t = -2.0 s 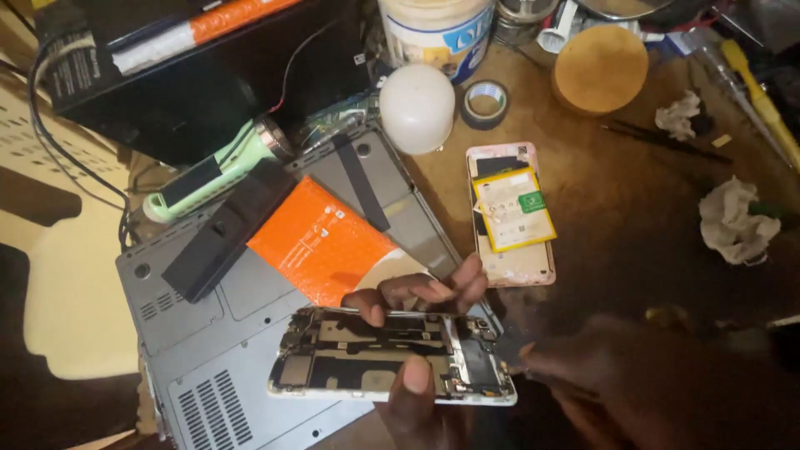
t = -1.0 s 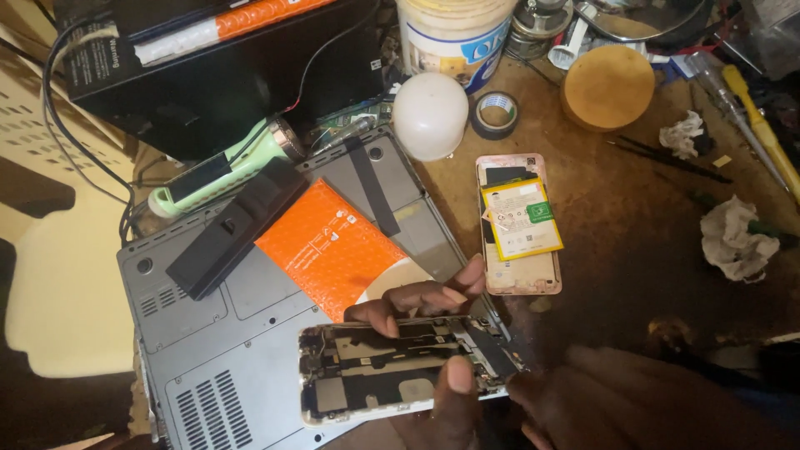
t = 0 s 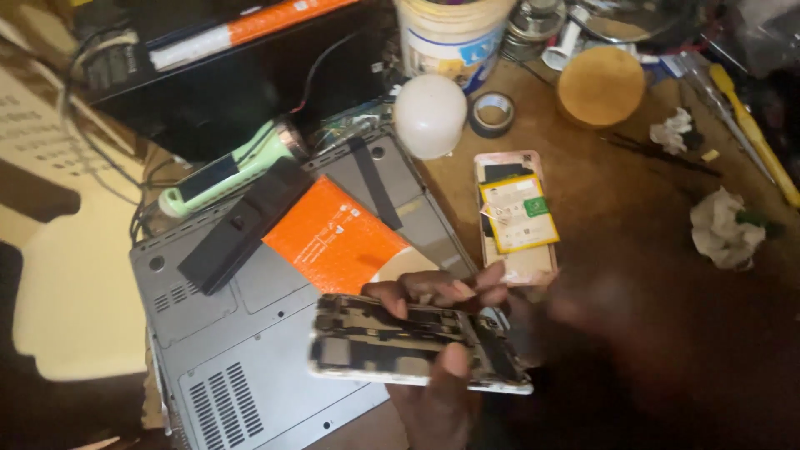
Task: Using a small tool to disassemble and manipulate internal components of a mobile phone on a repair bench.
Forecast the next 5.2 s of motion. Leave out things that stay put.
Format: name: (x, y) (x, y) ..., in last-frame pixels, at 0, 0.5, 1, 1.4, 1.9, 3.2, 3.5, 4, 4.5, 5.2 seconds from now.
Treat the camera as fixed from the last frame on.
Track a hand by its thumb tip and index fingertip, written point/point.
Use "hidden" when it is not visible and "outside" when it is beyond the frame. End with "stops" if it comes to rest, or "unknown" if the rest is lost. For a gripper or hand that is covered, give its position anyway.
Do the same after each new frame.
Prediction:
opened white phone chassis: (415, 345) (402, 346) (396, 349) (392, 352) (391, 354) (412, 350) (405, 345) (405, 350) (410, 351) (396, 351)
small metal hand tool: hidden hidden hidden (530, 386) (532, 381) (586, 337) (549, 393) hidden hidden (530, 395)
left hand: (455, 348)/(413, 314) (441, 352)/(403, 316) (439, 338)/(395, 319) (444, 337)/(393, 324) (443, 335)/(394, 326) (449, 344)/(406, 320) (445, 341)/(404, 314) (445, 345)/(401, 323) (454, 341)/(403, 322) (446, 336)/(397, 324)
right hand: (542, 341)/(519, 319) (538, 358)/(493, 349) (532, 412)/(501, 365) (527, 400)/(500, 355) (518, 403)/(495, 352) (523, 316)/(462, 305) (518, 415)/(491, 391) (540, 413)/(505, 357) (531, 403)/(502, 358) (505, 351)/(470, 364)

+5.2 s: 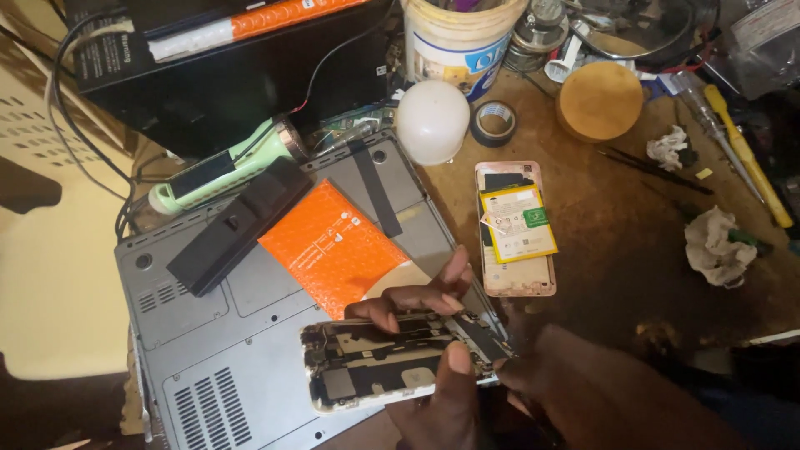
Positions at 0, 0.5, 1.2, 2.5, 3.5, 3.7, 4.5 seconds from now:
small metal hand tool: (530, 405) (535, 406) (543, 407) (534, 392) (528, 387) (533, 393) (511, 378)
left hand: (456, 345)/(403, 330) (472, 356)/(415, 336) (471, 356)/(415, 331) (472, 346)/(407, 335) (467, 347)/(405, 336) (463, 342)/(403, 336) (460, 339)/(402, 331)
right hand: (506, 360)/(470, 371) (511, 426)/(496, 378) (547, 404)/(529, 370) (524, 403)/(501, 370) (522, 408)/(504, 378) (528, 416)/(505, 362) (495, 390)/(485, 386)

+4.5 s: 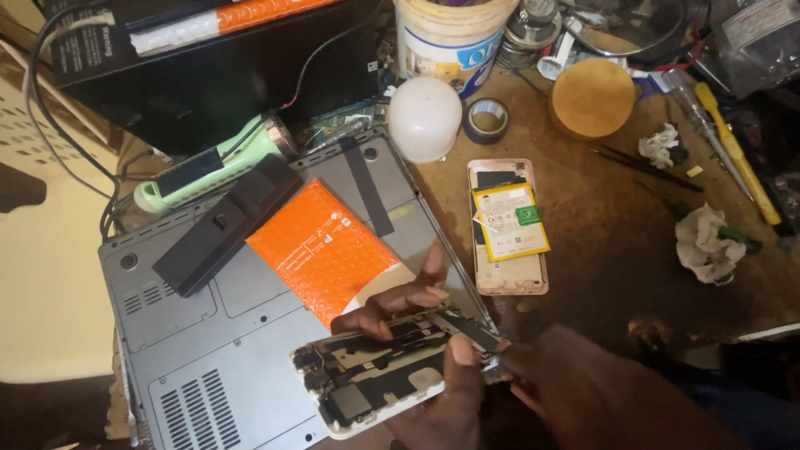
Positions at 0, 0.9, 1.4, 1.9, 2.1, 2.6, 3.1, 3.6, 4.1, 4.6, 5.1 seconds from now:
opened white phone chassis: (395, 368) (406, 363) (409, 360) (395, 364) (390, 370) (399, 355) (392, 359) (394, 364) (388, 369) (389, 365) (384, 372)
small metal hand tool: (508, 376) (544, 398) hidden hidden hidden (614, 308) (506, 412) (516, 407) (514, 402) stops
left hand: (457, 339)/(398, 331) (456, 351)/(399, 332) (461, 345)/(405, 328) (452, 351)/(397, 335) (442, 352)/(387, 335) (450, 346)/(395, 329) (441, 354)/(391, 331) (447, 341)/(389, 332) (438, 350)/(379, 338) (441, 348)/(383, 336) (435, 351)/(381, 342)
right hand: (492, 389)/(482, 385) (536, 408)/(498, 363) (489, 384)/(446, 358) (502, 364)/(479, 331) (463, 386)/(444, 333) (568, 356)/(542, 304) (507, 424)/(458, 352) (514, 406)/(485, 360) (502, 412)/(487, 368) (504, 405)/(483, 361) (478, 408)/(458, 367)

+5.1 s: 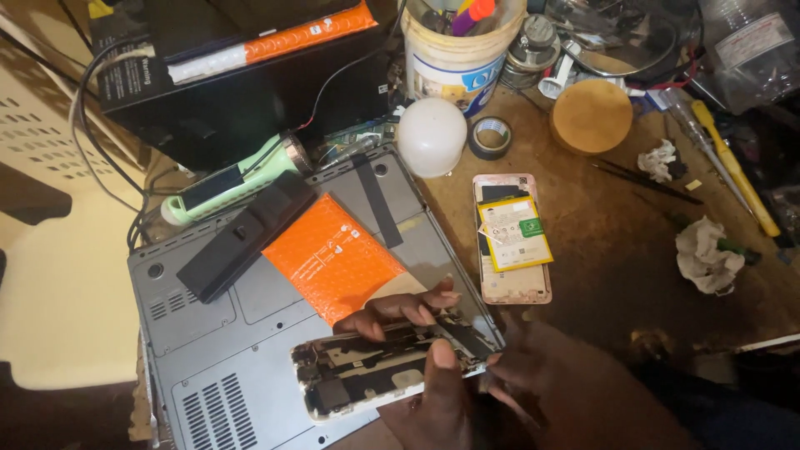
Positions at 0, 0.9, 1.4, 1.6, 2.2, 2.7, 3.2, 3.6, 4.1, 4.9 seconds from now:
opened white phone chassis: (392, 366) (392, 363) (404, 363) (405, 358) (399, 369) (391, 370) (387, 368) (385, 371) (382, 374) (402, 385)
small metal hand tool: (520, 400) (542, 388) (558, 380) (549, 388) (518, 415) (515, 410) (512, 408) (514, 404) (512, 399) (548, 314)
left hand: (439, 346)/(389, 340) (443, 352)/(390, 336) (447, 363)/(402, 339) (449, 352)/(402, 333) (443, 355)/(393, 340) (437, 352)/(388, 341) (432, 351)/(384, 340) (433, 351)/(382, 341) (432, 350)/(380, 344) (456, 358)/(391, 348)
right hand: (481, 409)/(463, 370) (460, 411)/(422, 340) (554, 399)/(522, 349) (548, 421)/(522, 379) (504, 407)/(479, 358) (516, 394)/(493, 371) (509, 402)/(489, 369) (501, 403)/(487, 371) (487, 406)/(485, 381) (520, 332)/(516, 314)

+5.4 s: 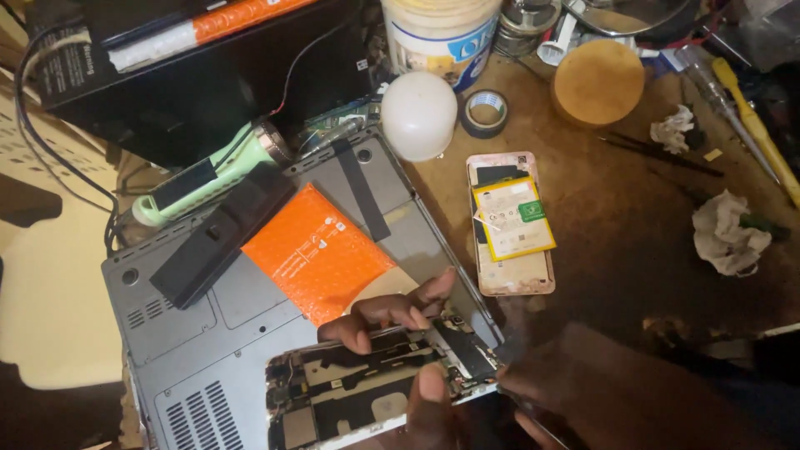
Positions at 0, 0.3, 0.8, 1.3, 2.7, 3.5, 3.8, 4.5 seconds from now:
opened white phone chassis: (378, 385) (379, 381) (374, 382) (372, 381) (279, 413) (306, 418) (303, 404) (284, 420)
small metal hand tool: (530, 414) (526, 417) (530, 401) (518, 388) (492, 363) (461, 413) (461, 445) (436, 416)
left hand: (432, 368)/(375, 350) (435, 362)/(374, 348) (435, 356)/(373, 348) (432, 356)/(375, 341) (300, 403)/(283, 368) (359, 382)/(303, 381) (341, 357)/(299, 360) (338, 383)/(283, 386)
right hand: (493, 412)/(486, 388) (518, 416)/(473, 368) (510, 405)/(485, 370) (509, 399)/(491, 372) (486, 387)/(446, 371) (451, 433)/(428, 393) (430, 448)/(406, 410) (429, 427)/(383, 395)

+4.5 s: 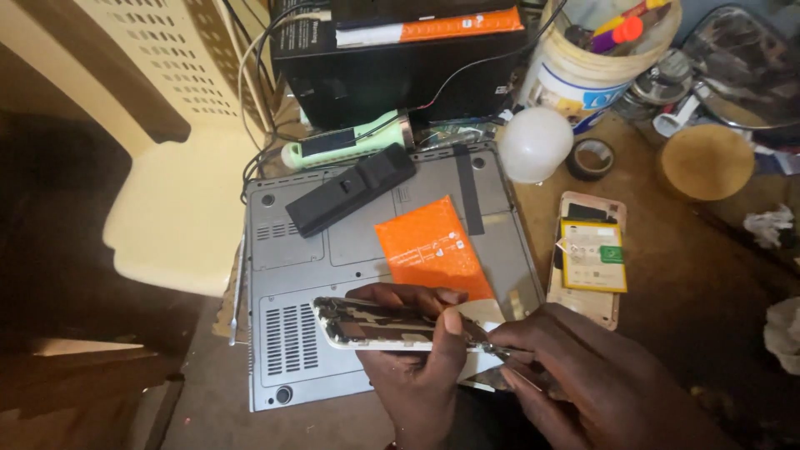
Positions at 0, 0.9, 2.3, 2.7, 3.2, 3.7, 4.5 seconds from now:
small metal hand tool: (518, 365) (514, 367) (508, 363) (501, 362) (538, 325) (516, 372) (509, 362)
right hand: (507, 374)/(479, 336) (503, 387)/(487, 343) (489, 379)/(482, 342) (502, 366)/(482, 350) (524, 336)/(512, 302) (505, 374)/(507, 348) (483, 379)/(472, 337)

